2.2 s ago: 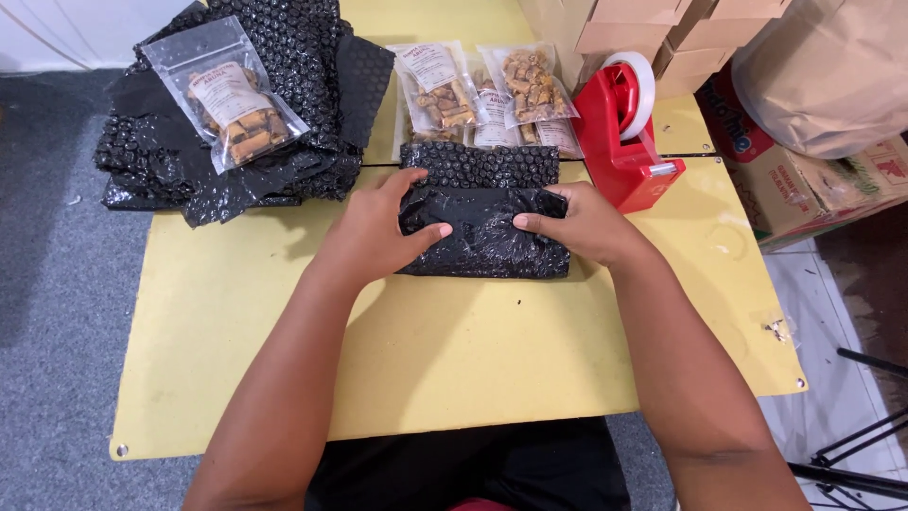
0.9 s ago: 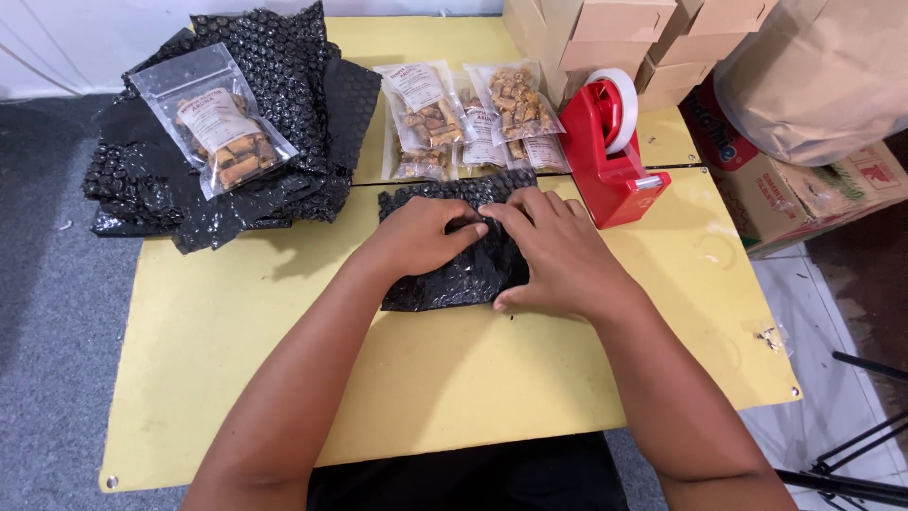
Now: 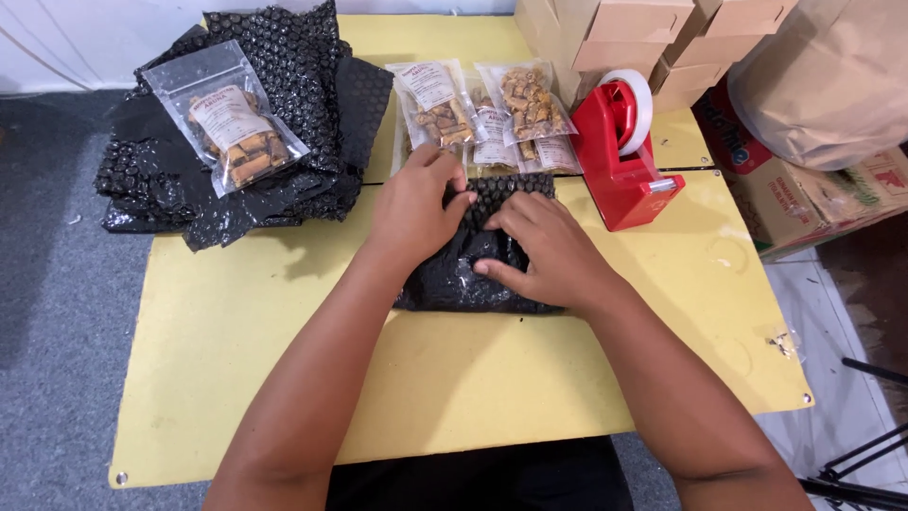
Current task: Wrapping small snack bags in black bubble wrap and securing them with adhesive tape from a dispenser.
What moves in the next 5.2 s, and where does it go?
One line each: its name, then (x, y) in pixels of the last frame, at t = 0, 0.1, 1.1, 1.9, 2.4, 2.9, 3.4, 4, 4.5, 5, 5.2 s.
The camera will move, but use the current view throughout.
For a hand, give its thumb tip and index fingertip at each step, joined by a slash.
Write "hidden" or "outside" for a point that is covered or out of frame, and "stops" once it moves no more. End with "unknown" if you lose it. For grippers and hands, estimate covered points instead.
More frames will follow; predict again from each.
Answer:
left hand: (466, 199)/(455, 190) (469, 197)/(458, 187) (461, 198)/(451, 160) (448, 230)/(447, 233) (438, 232)/(425, 214) (492, 293)/(480, 252) (493, 306)/(486, 253) (497, 300)/(481, 233) (490, 252)/(488, 247) (495, 262)/(488, 225) (491, 256)/(481, 218)
right hand: (480, 265)/(488, 230) (481, 247)/(488, 229) (485, 235)/(484, 230) (496, 250)/(500, 235) (500, 252)/(500, 235) (502, 217)/(496, 202) (508, 220)/(512, 203) (499, 223)/(496, 211) (491, 217)/(496, 211) (500, 203)/(504, 197) (500, 201)/(501, 190)

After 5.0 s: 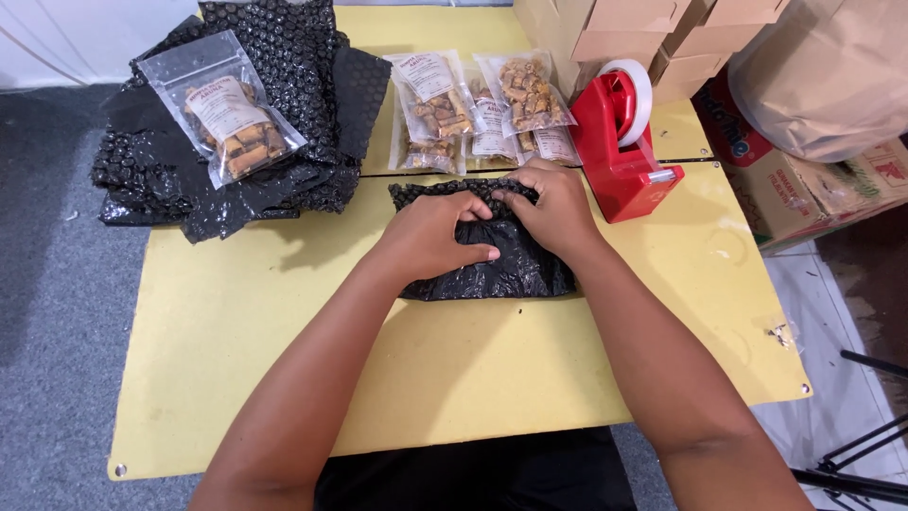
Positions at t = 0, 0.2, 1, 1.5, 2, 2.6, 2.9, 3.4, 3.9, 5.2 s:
black bubble wrap parcel: (482, 241) (482, 237) (474, 233) (473, 246) (484, 255) (483, 261) (466, 253) (466, 240) (465, 227) (474, 219)
left hand: (494, 253)/(487, 216) (490, 247)/(480, 209) (440, 208)/(418, 181) (434, 206)/(432, 210) (457, 240)/(456, 219) (486, 246)/(475, 217) (469, 215)/(465, 206) (466, 200)/(467, 193) (464, 205)/(465, 198) (466, 241)/(469, 207)
right hand: (499, 195)/(503, 188) (499, 192)/(500, 181) (503, 202)/(505, 194) (509, 209)/(510, 201) (519, 241)/(518, 226) (506, 244)/(509, 231) (472, 261)/(477, 240) (459, 289)/(455, 232) (457, 270)/(454, 216) (486, 235)/(499, 203)

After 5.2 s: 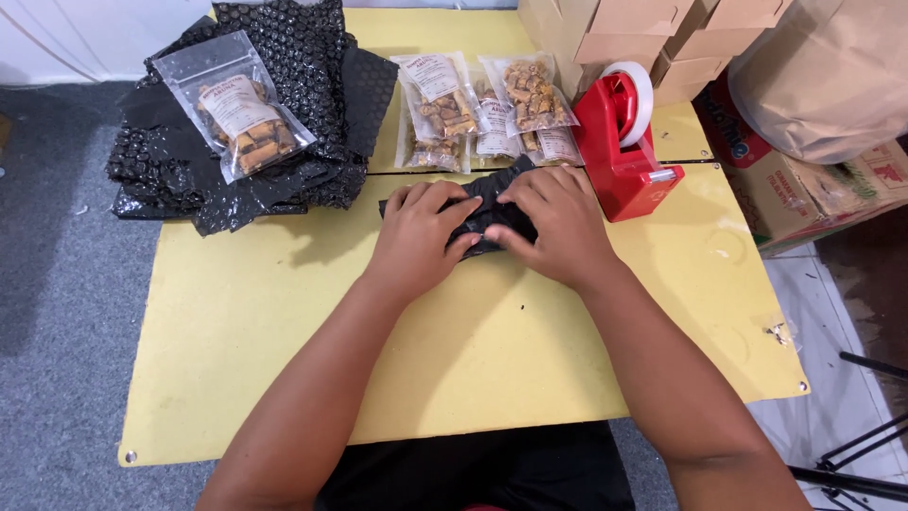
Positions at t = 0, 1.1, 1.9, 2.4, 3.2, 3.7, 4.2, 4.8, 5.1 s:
left hand: (471, 237)/(473, 205) (464, 246)/(447, 193) (460, 236)/(447, 183) (458, 221)/(457, 193) (460, 190)/(466, 188) (476, 245)/(470, 207) (469, 251)/(466, 215) (472, 254)/(451, 205) (474, 256)/(456, 205)
right hand: (490, 231)/(503, 201) (488, 224)/(487, 193) (487, 246)/(482, 201) (472, 244)/(473, 233) (461, 259)/(467, 215) (473, 265)/(479, 224) (521, 209)/(524, 210) (529, 173)/(526, 169) (519, 192)/(517, 179)

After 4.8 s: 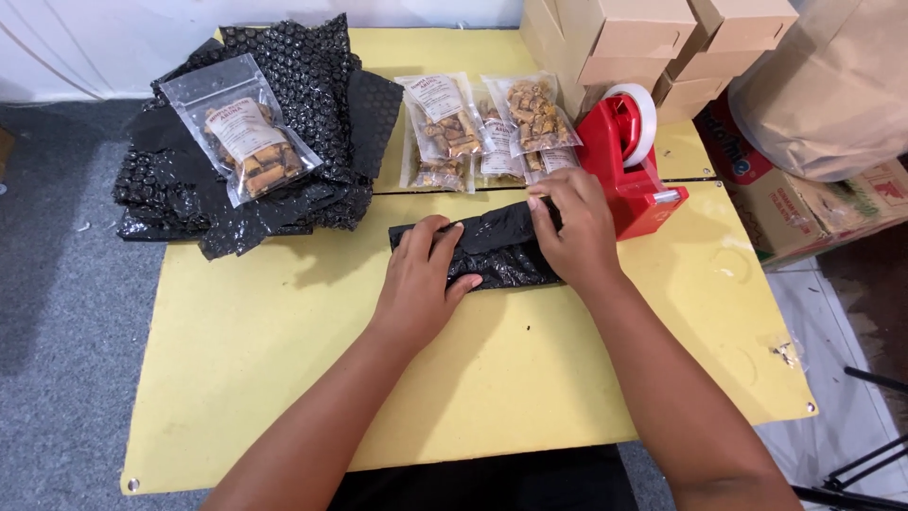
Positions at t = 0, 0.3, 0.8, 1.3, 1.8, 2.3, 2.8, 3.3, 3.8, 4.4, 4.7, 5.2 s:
strip of clear tape: hidden hidden hidden hidden hidden hidden hidden hidden hidden (678, 186) (658, 174) (660, 182)
left hand: (478, 277)/(457, 229) (480, 280)/(461, 229) (479, 280)/(463, 224) (479, 278)/(457, 215) (502, 294)/(504, 261) (494, 294)/(499, 256) (482, 279)/(471, 217) (488, 280)/(452, 218) (489, 287)/(465, 222) (492, 282)/(473, 224) (542, 266)/(524, 206) (664, 269)/(658, 206)
right hand: (535, 198)/(532, 194) (524, 215)/(522, 202) (540, 229)/(536, 206) (514, 245)/(512, 241) (509, 234)/(507, 234) (501, 245)/(498, 240) (501, 256)/(496, 236) (503, 258)/(518, 233) (526, 249)/(524, 232) (691, 182)/(687, 167) (674, 183)/(662, 182) (670, 185)/(664, 186)

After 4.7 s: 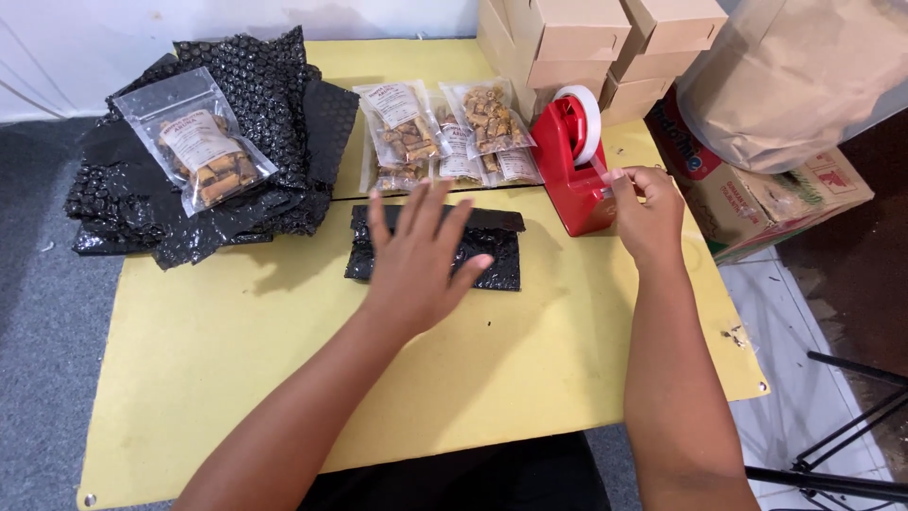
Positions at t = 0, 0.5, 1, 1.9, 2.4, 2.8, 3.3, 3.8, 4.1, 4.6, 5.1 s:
strip of clear tape: (600, 169) (602, 177) (613, 187) (626, 224) (574, 209) (477, 235) (473, 206) (449, 201) stops
left hand: (488, 259)/(469, 202) (607, 257)/(599, 198) (597, 262)/(595, 198) (591, 258)/(596, 199) (525, 225)/(527, 191) (472, 222)/(472, 211) (458, 208)/(459, 202) (445, 213)/(449, 205) stops
right hand: (615, 176)/(604, 176) (611, 178)/(607, 180) (626, 187)/(624, 192) (625, 231)/(624, 232) (587, 214)/(577, 222) (493, 247)/(477, 239) (486, 209)/(481, 192) (453, 201)/(455, 192) (458, 200)/(457, 192) (458, 197)/(460, 193) (456, 204)/(453, 191)

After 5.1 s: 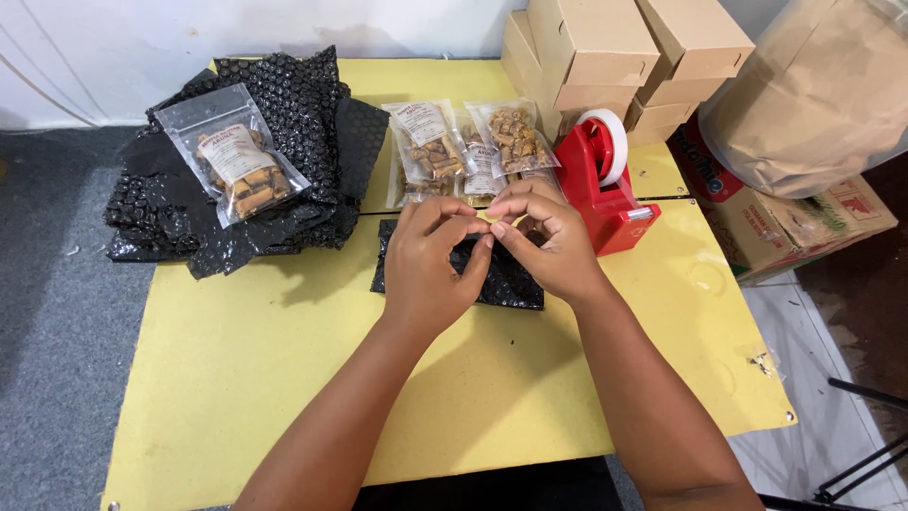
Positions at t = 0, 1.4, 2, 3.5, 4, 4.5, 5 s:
right hand: (492, 225)/(489, 212) (489, 229)/(487, 226) (490, 230)/(489, 226) (498, 224)/(499, 216) (496, 223)/(495, 214) (498, 223)/(502, 207) (512, 216)/(516, 204)

